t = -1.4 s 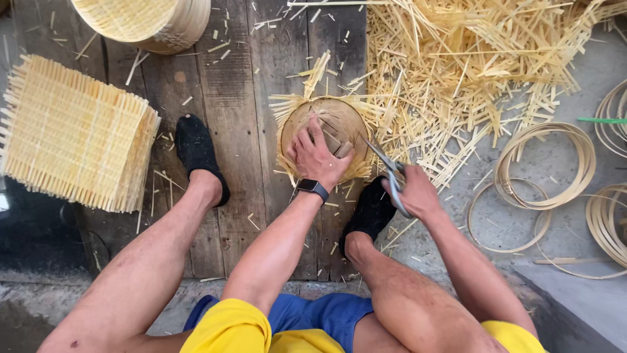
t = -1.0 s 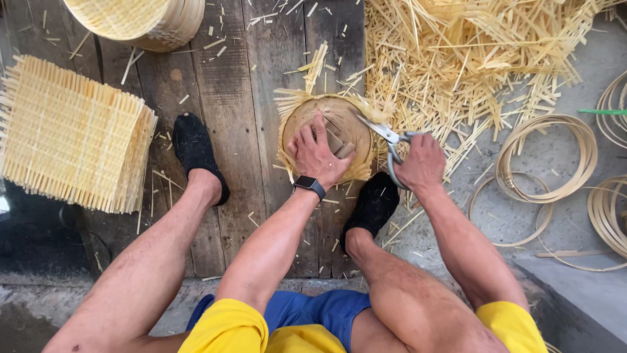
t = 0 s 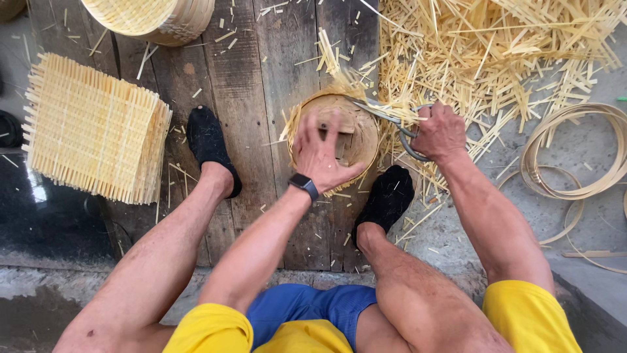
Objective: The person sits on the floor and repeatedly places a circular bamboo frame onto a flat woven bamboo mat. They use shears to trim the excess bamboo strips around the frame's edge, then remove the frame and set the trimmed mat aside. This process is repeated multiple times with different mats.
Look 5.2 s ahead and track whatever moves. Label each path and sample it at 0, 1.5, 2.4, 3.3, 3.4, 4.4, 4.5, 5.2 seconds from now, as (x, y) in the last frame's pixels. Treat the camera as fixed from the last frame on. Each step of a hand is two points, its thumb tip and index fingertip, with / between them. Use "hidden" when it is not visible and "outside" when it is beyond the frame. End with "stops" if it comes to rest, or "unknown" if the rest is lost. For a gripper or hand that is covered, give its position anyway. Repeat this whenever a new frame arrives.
metal shears: (394, 120) (388, 110) (390, 113) (386, 115) (389, 115) (403, 132) (396, 130) (397, 139)
left hand: (357, 165)/(335, 109) (353, 168)/(364, 127) (333, 178)/(359, 122) (336, 169)/(353, 118) (327, 170)/(354, 122) (348, 162)/(328, 108) (352, 164)/(335, 110) (362, 146)/(305, 114)
right hand: (409, 127)/(427, 116) (404, 124)/(426, 115) (402, 129)/(425, 115) (407, 127)/(425, 116) (413, 125)/(429, 119) (411, 153)/(431, 136) (406, 149)/(427, 135) (411, 149)/(424, 144)

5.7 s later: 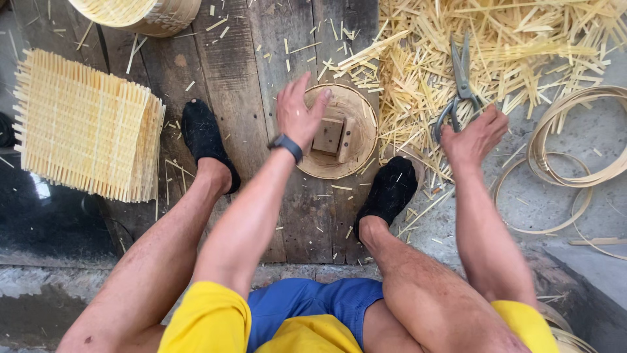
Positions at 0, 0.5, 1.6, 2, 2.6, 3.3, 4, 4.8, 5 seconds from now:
metal shears: (463, 90) (446, 107) stops
round wooden mold with handle: (333, 131) (337, 141) (336, 124) (333, 119) (345, 141) (451, 109) (449, 108) (417, 95) (347, 110)
round woven bamboo tray: (333, 131) (337, 141) (337, 126) (331, 121) (334, 133) (302, 105) outside outside outside
left hand: (330, 91)/(307, 70) (353, 101)/(350, 93) (305, 151)/(312, 149) (301, 147)/(303, 142) (317, 122)/(323, 114) (345, 150)/(330, 121) (150, 18)/(153, 3) (224, 39)/(204, 12) (307, 93)/(312, 90)
right hand: (449, 124)/(487, 104) (372, 132)/(376, 133) (366, 150)/(365, 150) (378, 138)/(387, 129) (337, 162)/(372, 120) (435, 117)/(488, 81) (436, 117)/(490, 77) (428, 108)/(472, 75) (410, 105)/(386, 89)

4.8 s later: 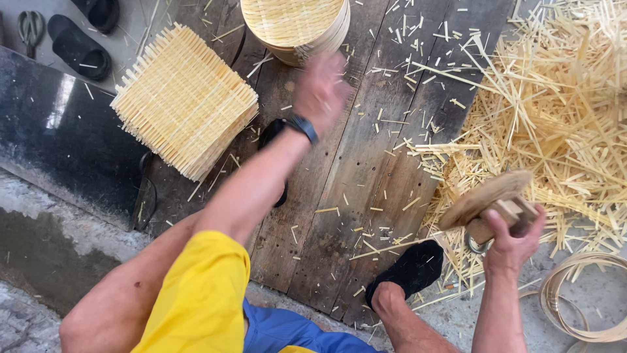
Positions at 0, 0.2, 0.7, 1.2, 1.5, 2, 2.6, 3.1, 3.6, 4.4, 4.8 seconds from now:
round wooden mold with handle: (487, 202) (422, 188) (376, 177) (376, 177) hidden hidden hidden hidden hidden hidden hidden
square woven bamboo mat: (182, 98) (182, 98) (176, 97) (173, 59) (383, 179) (384, 181) (371, 176) (380, 181) (389, 189) stops
thin bamboo hoop: (544, 329) (544, 329) (544, 329) (544, 329) (544, 329) (544, 329) (544, 329) (544, 329) (536, 343) (426, 199) (417, 207)
left hand: (341, 87)/(338, 62) (384, 156)/(383, 153) (230, 129)/(207, 94) (207, 95)/(194, 63) (361, 244)/(379, 225) (330, 174)/(326, 166) (316, 172)/(311, 158) (317, 170)/(294, 145) (292, 142)/(268, 122) (351, 137)/(364, 152) (358, 149)/(358, 168)
right hand: (489, 215)/(528, 204) (479, 208)/(457, 185) (418, 219)/(409, 220) (437, 203)/(424, 200) (424, 199)/(426, 195) (418, 205)/(424, 197) (522, 312)/(556, 311) (528, 327)/(556, 325) outside/(488, 352) (561, 211)/(530, 212) (524, 195)/(513, 229)

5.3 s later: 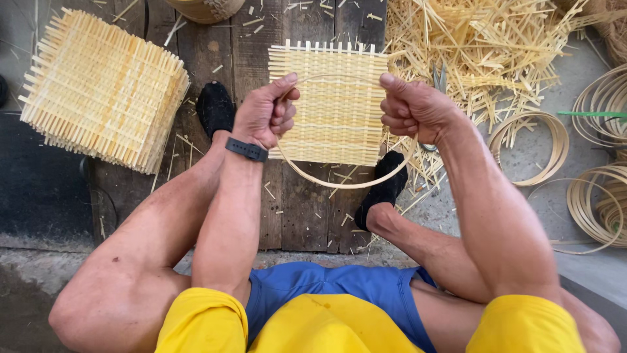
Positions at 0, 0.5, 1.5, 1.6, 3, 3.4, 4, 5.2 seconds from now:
square woven bamboo mat: (327, 104) (327, 104) (327, 104) (327, 104) (329, 91) stops
thin bamboo hoop: (345, 131) (327, 91) (327, 108) (326, 107) (329, 105) (325, 98) (323, 101) (323, 94)
left hand: (290, 75)/(294, 94) (261, 70)/(269, 66) (283, 109)/(278, 103) (284, 110)/(278, 104) (326, 65)/(325, 62) (326, 55)/(325, 60) (316, 54)/(304, 43) (325, 78)/(314, 44)
right hand: (387, 70)/(410, 104) (385, 91)/(388, 87) (371, 103)/(374, 97) (371, 103)/(373, 97) (309, 144)/(303, 120) (327, 97)/(337, 75) (311, 38)/(317, 54) (411, 74)/(425, 62)

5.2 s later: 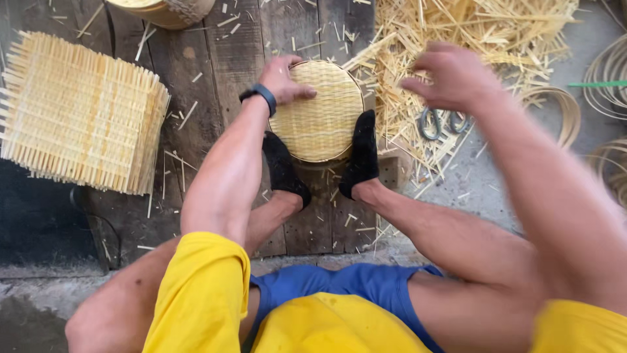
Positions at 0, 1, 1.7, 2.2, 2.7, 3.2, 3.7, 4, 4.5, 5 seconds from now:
metal shears: (441, 114) (442, 114) (440, 135) (370, 137) (393, 135) (401, 120) (400, 117) (395, 116) (390, 120) (389, 117)
round wooden mold with handle: hidden (320, 128) (329, 126) (325, 132) (343, 123) (349, 121) (348, 128) (345, 130) (340, 134) (341, 138)
square woven bamboo mat: (315, 111) (322, 125) (331, 126) (326, 135) (343, 126) (349, 124) (347, 130) (344, 130) (338, 133) (338, 137)
thin bamboo hoop: (315, 112) (320, 130) (329, 128) (325, 133) (343, 124) (349, 123) (348, 129) (345, 131) (340, 135) (341, 139)
left hand: (316, 95)/(303, 61) (343, 128)/(291, 104) (347, 148)/(330, 97) (329, 163)/(329, 109) (370, 143)/(345, 103) (365, 147)/(356, 100) (352, 159)/(367, 114) (359, 153)/(356, 101) (365, 148)/(340, 118) (360, 162)/(351, 123)
right hand: (402, 87)/(417, 72) (437, 149)/(458, 134) (422, 148)/(429, 152) (359, 149)/(369, 159) (396, 152)/(415, 144) (418, 130)/(429, 128) (420, 126)/(430, 122) (414, 121)/(423, 120) (406, 127)/(419, 124) (401, 130)/(423, 119)

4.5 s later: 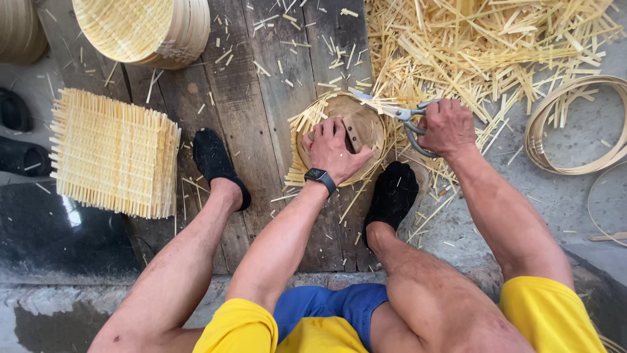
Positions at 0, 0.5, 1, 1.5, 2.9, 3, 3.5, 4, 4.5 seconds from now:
metal shears: (403, 115) (400, 112) (401, 111) (392, 111) (405, 115) (402, 114) (390, 114) (444, 127) (469, 66)
round wooden mold with handle: (341, 137) (342, 142) (341, 137) (348, 141) (336, 142) (335, 141) (330, 145) (329, 134) (331, 139)
thin bamboo hoop: (341, 138) (342, 143) (341, 138) (348, 142) (336, 143) (335, 142) (330, 146) (329, 135) (331, 141)
pile of bamboo offcuts: (475, 44) (475, 44) (475, 44) (475, 44) (475, 44) (475, 44) (475, 44) (475, 44) outside
left hand: (368, 151)/(341, 120) (363, 166)/(352, 125) (358, 161)/(324, 114) (352, 171)/(346, 113) (330, 162)/(349, 118) (328, 162)/(351, 120) (325, 177)/(354, 137) (329, 158)/(346, 118) (328, 162)/(344, 118)
right hand: (420, 121)/(435, 117) (413, 126)/(438, 111) (412, 131)/(436, 117) (411, 121)/(432, 109) (421, 119)/(438, 120) (420, 121)/(439, 115) (406, 131)/(424, 109) (431, 143)/(445, 146) (454, 88)/(483, 88)

